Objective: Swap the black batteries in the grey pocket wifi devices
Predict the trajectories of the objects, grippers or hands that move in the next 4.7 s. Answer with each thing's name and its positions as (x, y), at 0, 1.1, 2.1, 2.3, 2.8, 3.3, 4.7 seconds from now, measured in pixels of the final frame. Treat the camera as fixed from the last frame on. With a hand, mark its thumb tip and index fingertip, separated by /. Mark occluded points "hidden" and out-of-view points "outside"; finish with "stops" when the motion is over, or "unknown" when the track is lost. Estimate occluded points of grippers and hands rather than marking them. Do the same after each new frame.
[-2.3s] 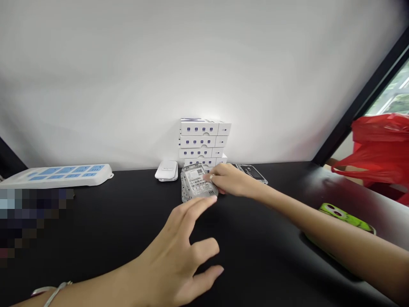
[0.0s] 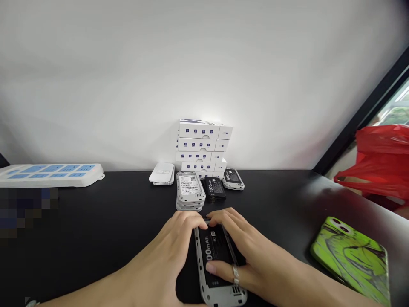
grey pocket wifi device: (219, 263) (217, 265) (191, 189) (190, 182) (191, 179) stops
grey pocket wifi device: (233, 179) hidden (234, 179) (235, 179) (244, 236) (228, 278) (222, 273)
black 3000mAh battery: (216, 252) (231, 194) (215, 184) (215, 184) (215, 184) (215, 184) hidden
black 3000mAh battery: (233, 176) hidden (233, 176) (235, 176) (243, 228) (223, 258) (237, 198)
left hand: outside/(211, 231) outside/(197, 244) (190, 207)/(173, 182) (187, 199)/(174, 180) (217, 262)/(207, 231) outside/(212, 231) (218, 262)/(214, 233)
right hand: (207, 269)/(207, 234) (228, 186)/(229, 183) (232, 190)/(228, 162) (231, 193)/(229, 164) (246, 285)/(237, 209) (212, 262)/(218, 232) (233, 203)/(227, 193)

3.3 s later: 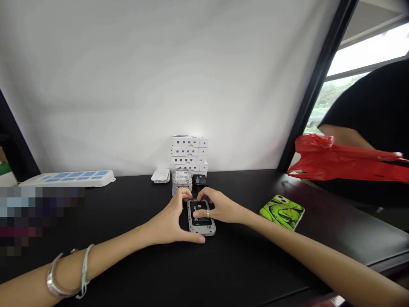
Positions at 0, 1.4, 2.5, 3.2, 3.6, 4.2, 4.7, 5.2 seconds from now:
grey pocket wifi device: (201, 217) (201, 225) (180, 178) hidden hidden (194, 233) (195, 228) (194, 234)
black 3000mAh battery: (201, 213) (210, 181) (201, 179) (201, 179) (202, 180) (208, 188) (193, 219) (194, 227)
left hand: (203, 242)/(194, 199) (197, 215)/(196, 203) (176, 170)/(174, 164) unknown
right hand: (193, 214)/(199, 203) (206, 182)/(204, 179) (206, 179)/(206, 175) (212, 178)/(214, 176) (202, 179)/(203, 178) (205, 179)/(202, 178) (188, 205)/(186, 200) (208, 258)/(190, 221)

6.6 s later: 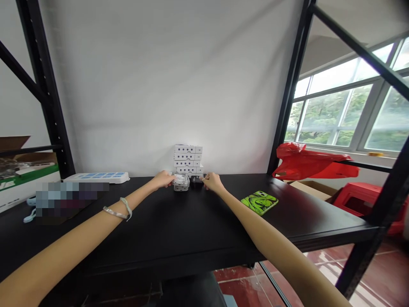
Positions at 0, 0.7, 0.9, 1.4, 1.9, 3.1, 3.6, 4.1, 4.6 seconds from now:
grey pocket wifi device: hidden hidden hidden hidden hidden (189, 210) (189, 208) (190, 208) (204, 194)
grey pocket wifi device: (181, 180) (188, 206) (188, 208) (187, 206) (215, 203) (211, 194) stops
black 3000mAh battery: (197, 178) (197, 183) (190, 192) (188, 202) (216, 199) hidden hidden hidden hidden
black 3000mAh battery: hidden hidden hidden hidden (195, 181) (195, 181) (200, 184) (187, 204) (203, 191)
left hand: (179, 181)/(177, 179) (182, 200)/(183, 193) (186, 201)/(187, 193) (187, 198)/(187, 189) (190, 202)/(191, 195) (183, 207)/(180, 204) (188, 202)/(189, 192) stops
right hand: (199, 180)/(201, 179) (195, 178)/(194, 178) (188, 184)/(187, 182) (189, 205)/(187, 199) (214, 202)/(212, 195) (195, 183)/(195, 179) (199, 186)/(198, 181) (193, 213)/(188, 200) (207, 206)/(196, 186)

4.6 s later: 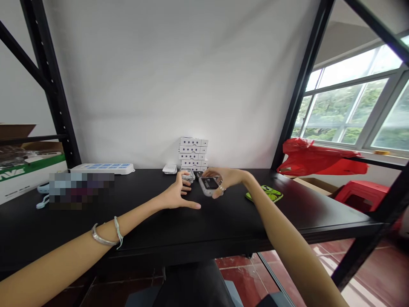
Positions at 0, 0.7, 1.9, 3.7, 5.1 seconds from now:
grey pocket wifi device: (210, 186) (212, 169) hidden (213, 168) (213, 168)
grey pocket wifi device: (188, 175) (188, 175) (192, 195) (196, 193) (215, 181)
black 3000mAh battery: (210, 182) (212, 167) hidden (213, 167) (213, 167)
black 3000mAh battery: hidden (201, 176) hidden (195, 188) (215, 179)
left hand: (196, 191)/(196, 182) (194, 188)/(194, 182) (186, 190)/(187, 184) (194, 189)/(195, 182) (193, 193)/(195, 186)
right hand: (213, 198)/(201, 178) (212, 173)/(211, 170) unknown

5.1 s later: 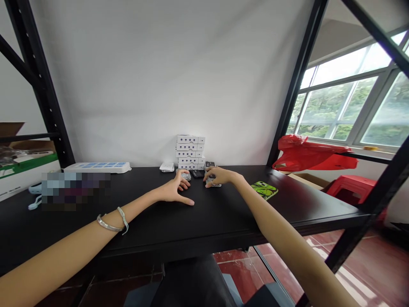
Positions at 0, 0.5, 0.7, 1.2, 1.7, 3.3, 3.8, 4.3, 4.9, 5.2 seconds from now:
grey pocket wifi device: (212, 178) (219, 176) (219, 176) (219, 176) (219, 176) (219, 176) (220, 177) (198, 186) (194, 194) (194, 193)
grey pocket wifi device: (185, 176) (183, 174) (183, 175) (184, 191) (187, 192) (210, 163) stops
black 3000mAh battery: (212, 176) hidden hidden hidden hidden (219, 173) (220, 174) (196, 181) (192, 191) (194, 181)
black 3000mAh battery: (198, 174) (198, 174) (197, 174) (199, 179) (191, 175) (210, 161) stops
left hand: (191, 190)/(193, 183) (185, 170)/(185, 166) (185, 173)/(185, 169) (184, 186)/(186, 180) (186, 186)/(187, 179) (187, 187)/(189, 181) (187, 187)/(189, 180) (189, 187)/(190, 179) stops
right hand: (206, 182)/(203, 178) (210, 174)/(208, 171) (201, 178)/(200, 172) (196, 182)/(196, 178) (190, 176)/(189, 169) (210, 166)/(209, 164) (216, 172)/(218, 171) (192, 182)/(194, 179) (186, 185)/(186, 183) (189, 188)/(187, 176)

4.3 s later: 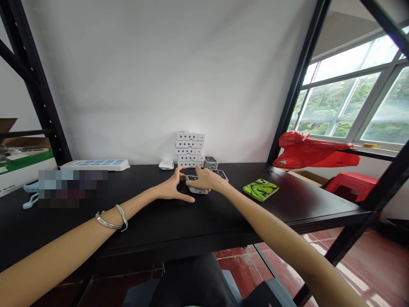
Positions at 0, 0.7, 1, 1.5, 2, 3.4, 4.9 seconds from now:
grey pocket wifi device: (220, 176) (220, 176) hidden hidden hidden (196, 194) (193, 190)
grey pocket wifi device: (197, 184) (193, 192) (194, 191) (191, 188) hidden (186, 173) (186, 173)
black 3000mAh battery: (219, 174) (219, 174) hidden hidden hidden (195, 190) (199, 172)
black 3000mAh battery: (196, 179) (192, 189) (193, 179) (201, 175) (198, 174) hidden hidden
right hand: (192, 180)/(194, 177) (185, 183)/(186, 181) (189, 186)/(187, 173) (196, 174)/(196, 172) (195, 176)/(195, 171) (190, 197)/(193, 184) (198, 171)/(197, 169)

